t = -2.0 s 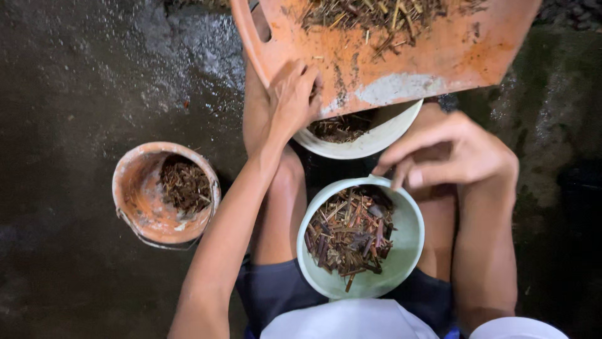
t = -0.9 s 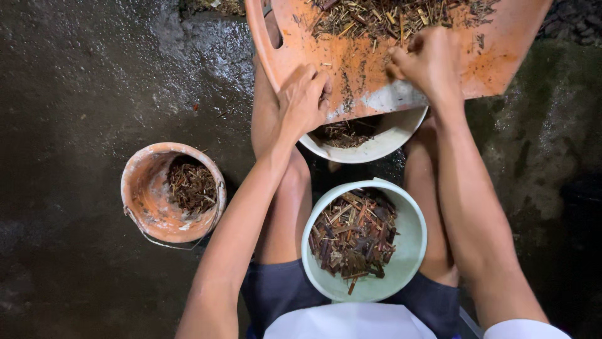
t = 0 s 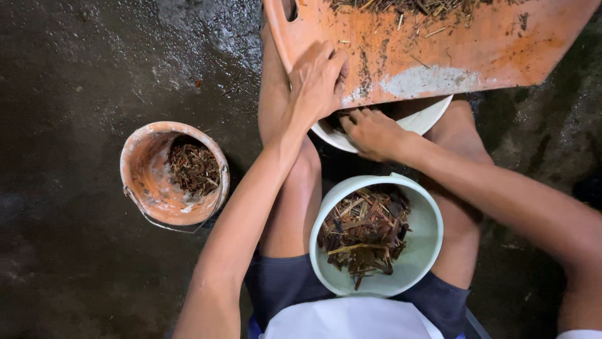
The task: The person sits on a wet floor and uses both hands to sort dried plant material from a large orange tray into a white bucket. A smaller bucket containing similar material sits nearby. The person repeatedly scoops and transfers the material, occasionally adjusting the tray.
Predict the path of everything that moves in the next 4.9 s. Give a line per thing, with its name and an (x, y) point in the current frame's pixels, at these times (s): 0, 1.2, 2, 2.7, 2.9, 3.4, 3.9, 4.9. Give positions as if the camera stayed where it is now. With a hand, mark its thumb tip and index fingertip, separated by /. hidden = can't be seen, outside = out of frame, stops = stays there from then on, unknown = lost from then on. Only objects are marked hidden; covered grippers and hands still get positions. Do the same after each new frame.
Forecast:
pile of dried plant material: (414, 6) (414, 6) (414, 6) (414, 6) (414, 6) (414, 6) (414, 6) outside
left hand: (338, 82)/(342, 72) (340, 83)/(342, 73) (338, 85)/(340, 74) (331, 156)/(336, 142) (336, 143)/(335, 140) (334, 161)/(338, 154) (334, 104)/(343, 103) (327, 108)/(337, 100)
right hand: (360, 148)/(347, 123) (356, 129)/(355, 124) (390, 125)/(390, 113) (406, 102)/(396, 92) (410, 94)/(402, 89) (434, 158)/(431, 157) (422, 201)/(415, 200) outside

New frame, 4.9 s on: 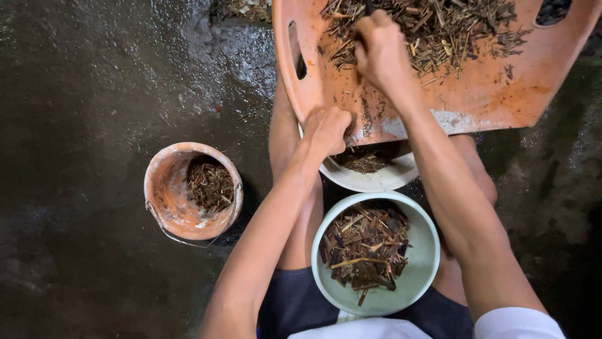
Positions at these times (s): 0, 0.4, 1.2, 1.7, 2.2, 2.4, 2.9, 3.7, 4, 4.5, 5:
large orange plastic tray: (425, 57) (422, 58) (422, 61) (418, 60) (421, 64) (418, 72) (418, 78) (417, 71) (415, 74) (422, 69) (416, 69)
pile of dried plant material: (423, 28) (415, 33) (415, 33) (421, 40) (411, 59) (399, 75) (398, 84) (411, 84) (411, 84) (411, 84) (416, 76)
right hand: (358, 41)/(359, 32) (395, 170)/(385, 159) (421, 69)/(414, 59) (370, 78)/(374, 52) (392, 85)/(391, 79) (416, 82)/(415, 80) (403, 114)/(410, 111) (441, 130)/(423, 142) (406, 158)/(409, 154) (378, 140)/(381, 140) (374, 103)/(398, 61)

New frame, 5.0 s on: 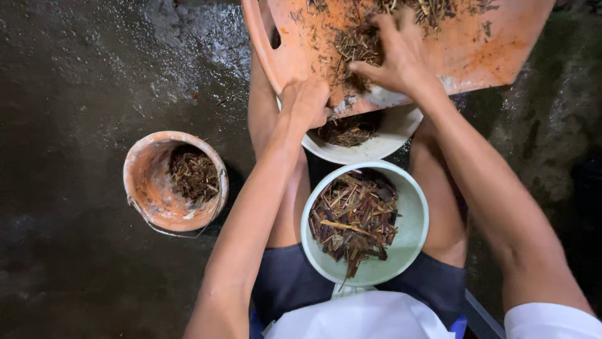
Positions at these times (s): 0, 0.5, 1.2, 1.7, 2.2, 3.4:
large orange plastic tray: (393, 28) (394, 25) (406, 8) (400, 11) (394, 12) (385, 15)
pile of dried plant material: (386, 24) outside outside outside outside outside
left hand: (322, 113)/(318, 101) (318, 80)/(322, 96) (315, 90)/(315, 90) (313, 91)/(313, 94) (317, 93)/(316, 99) (316, 114)/(313, 112)
right hand: (352, 68)/(373, 19) (382, 83)/(378, 76) (363, 75)/(351, 68) unknown

